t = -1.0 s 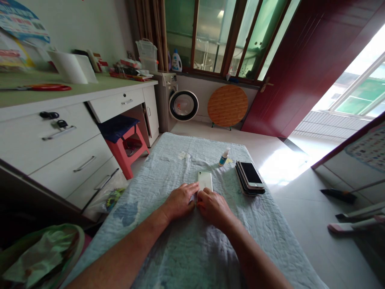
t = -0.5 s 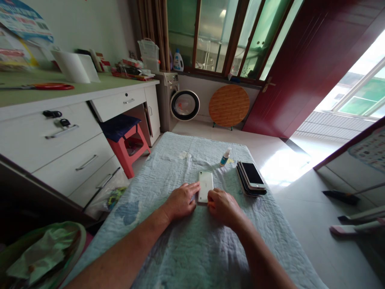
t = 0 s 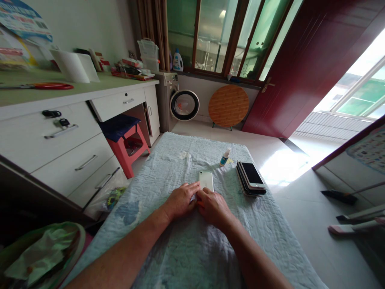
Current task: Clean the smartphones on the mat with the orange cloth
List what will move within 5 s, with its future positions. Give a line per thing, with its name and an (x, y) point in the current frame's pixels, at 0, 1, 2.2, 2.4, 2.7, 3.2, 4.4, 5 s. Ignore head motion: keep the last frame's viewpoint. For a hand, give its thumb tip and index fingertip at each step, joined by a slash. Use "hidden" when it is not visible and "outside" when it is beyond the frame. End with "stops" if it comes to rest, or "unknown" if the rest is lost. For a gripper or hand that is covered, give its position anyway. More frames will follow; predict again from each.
orange cloth: (199, 202) (209, 185) (218, 200) (218, 201) (216, 187) (213, 175) (212, 174) (202, 168)
left hand: (194, 202)/(202, 189) (202, 205)/(204, 187) stops
right hand: (200, 203)/(198, 202) (210, 187)/(207, 189) (218, 199)/(216, 201) (217, 201)/(215, 206) (215, 187)/(213, 190) (213, 174)/(212, 177) (213, 173)/(212, 176) (204, 170)/(201, 172)

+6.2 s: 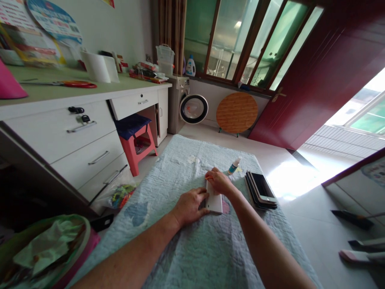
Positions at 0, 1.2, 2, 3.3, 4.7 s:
orange cloth: (208, 177) hidden (210, 181) hidden (217, 191)
left hand: (211, 213)/(211, 197) (210, 210)/(207, 180) (209, 211)/(208, 182) (204, 204)/(214, 196) (208, 212)/(212, 191)
right hand: (209, 178)/(206, 179) (207, 191)/(204, 195) (211, 182)/(207, 184) (206, 210)/(203, 207) (217, 191)/(215, 194)

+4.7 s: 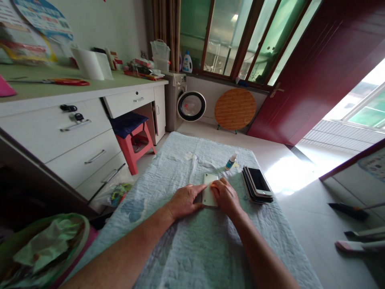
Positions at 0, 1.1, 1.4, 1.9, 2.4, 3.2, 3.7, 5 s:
orange cloth: (214, 186) (209, 202) (208, 194) (209, 197) (209, 197) (209, 183) (206, 182) (212, 174)
left hand: (204, 206)/(208, 186) (209, 206)/(207, 186) (208, 207)/(207, 186) (206, 207)/(206, 186) (207, 208)/(206, 186) (205, 206)/(206, 183) (205, 206)/(205, 178) (207, 206)/(210, 193)
right hand: (213, 186)/(212, 189) (208, 203)/(206, 208) (209, 195)/(207, 198) (208, 200)/(208, 200) (209, 199)/(209, 200) (209, 182)/(206, 185) (206, 184)/(204, 188) (212, 173)/(211, 176)

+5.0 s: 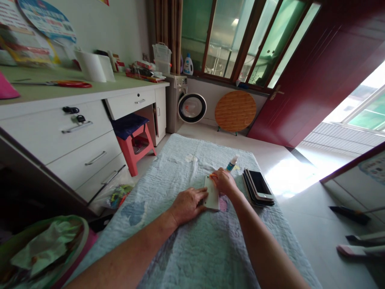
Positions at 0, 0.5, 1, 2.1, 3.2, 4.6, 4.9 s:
orange cloth: (213, 177) (210, 175) (218, 178) (219, 199) (213, 196) (210, 175) (207, 175)
right hand: (212, 176)/(212, 179) (210, 174)/(209, 178) (216, 176)/(217, 180) (220, 197)/(220, 204) (214, 200)/(212, 205) (211, 174)/(209, 176) (208, 174)/(206, 176)

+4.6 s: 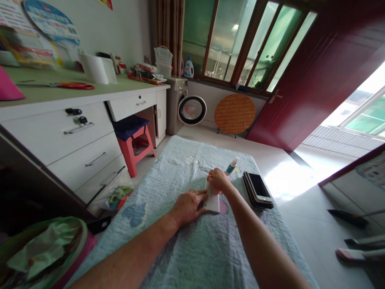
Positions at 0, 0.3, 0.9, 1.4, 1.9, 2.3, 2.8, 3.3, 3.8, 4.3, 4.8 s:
orange cloth: (210, 177) (207, 177) (220, 183) (220, 210) (220, 205) (217, 180) (211, 207) (216, 181) (208, 175) (220, 181) (222, 208)
right hand: (211, 176)/(209, 178) (208, 176)/(206, 178) (220, 181)/(219, 185) (220, 209)/(220, 217) (220, 204)/(220, 211) (217, 180)/(217, 183) (212, 207)/(210, 211) (216, 180)/(215, 183) (208, 176)/(207, 179) (220, 180)/(220, 184) (220, 208)/(222, 215)

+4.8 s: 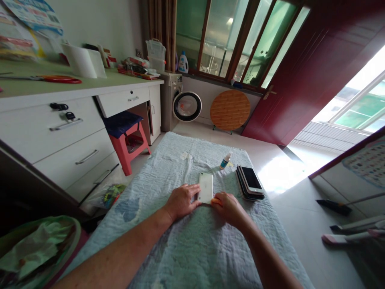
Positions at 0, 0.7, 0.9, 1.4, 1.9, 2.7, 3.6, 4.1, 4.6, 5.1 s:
orange cloth: (215, 201) (199, 202) (204, 203) (217, 203) (209, 190) (214, 199) (209, 202) (208, 202) (206, 202) (203, 204)
left hand: (200, 203)/(203, 191) (195, 196)/(204, 192) (196, 196)/(204, 191) (191, 195)/(203, 191) (195, 194)/(204, 190) (191, 195)/(202, 191) (192, 196)/(203, 190) (195, 196)/(203, 190) (191, 195)/(203, 191) (192, 195)/(203, 191)
right hand: (214, 201)/(215, 207) (199, 203)/(200, 205) (195, 201)/(195, 202) (218, 203)/(218, 206) (211, 193)/(207, 194) (215, 203)/(212, 206) (211, 205)/(207, 207) (197, 199)/(195, 202) (207, 202)/(206, 205) (203, 202)/(203, 206)

